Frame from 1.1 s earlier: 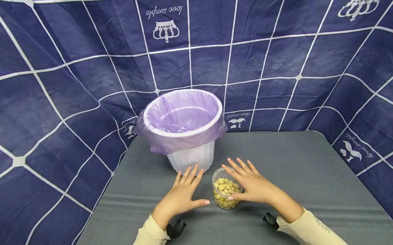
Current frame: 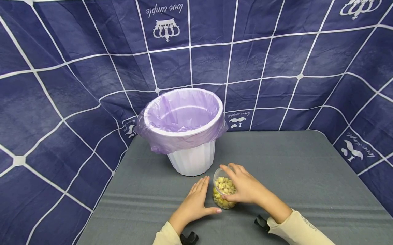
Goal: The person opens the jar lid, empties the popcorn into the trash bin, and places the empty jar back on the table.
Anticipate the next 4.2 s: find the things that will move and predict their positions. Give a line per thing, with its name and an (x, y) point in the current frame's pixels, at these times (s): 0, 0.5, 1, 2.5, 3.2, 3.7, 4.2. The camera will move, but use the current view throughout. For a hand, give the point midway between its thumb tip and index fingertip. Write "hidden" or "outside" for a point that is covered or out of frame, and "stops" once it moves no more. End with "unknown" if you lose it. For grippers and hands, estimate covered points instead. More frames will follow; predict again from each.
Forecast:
clear plastic popcorn jar: (226, 191) (218, 186) (217, 184) (215, 186) stops

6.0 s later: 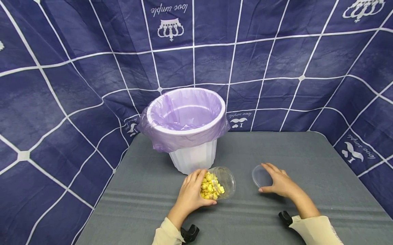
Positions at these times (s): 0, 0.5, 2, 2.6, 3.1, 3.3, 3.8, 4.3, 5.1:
clear plastic popcorn jar: (217, 184) (217, 184) (218, 185) (218, 185) (218, 184) (218, 184) (212, 178) (203, 167) (180, 140)
left hand: (209, 189) (209, 189) (211, 189) (211, 189) (211, 189) (210, 189) (204, 184) (197, 173) (177, 146)
right hand: (260, 179) (261, 185) (246, 118) (232, 103) (221, 106) stops

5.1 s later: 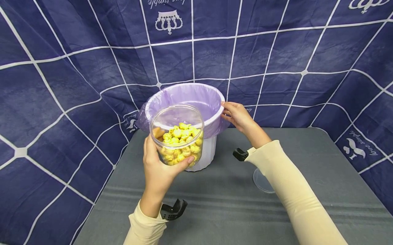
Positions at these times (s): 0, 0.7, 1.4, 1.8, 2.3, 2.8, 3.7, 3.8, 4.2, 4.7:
clear plastic popcorn jar: (177, 137) (171, 103) (172, 86) (171, 82) (169, 83) (170, 86) (172, 81) (170, 82) (169, 83) (171, 79)
left hand: (174, 144) (166, 109) (163, 87) (164, 82) (163, 85) (164, 82) (169, 73) (165, 78) (160, 85) (161, 81)

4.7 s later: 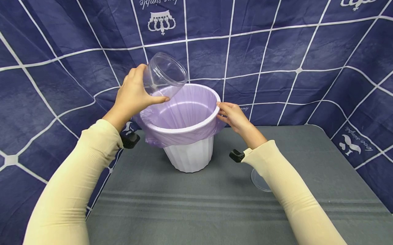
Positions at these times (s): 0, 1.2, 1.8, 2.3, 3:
clear plastic popcorn jar: (164, 80) (180, 97) (197, 134) (200, 160) (197, 175)
left hand: (154, 82) (173, 101) (190, 137) (194, 164) (191, 178)

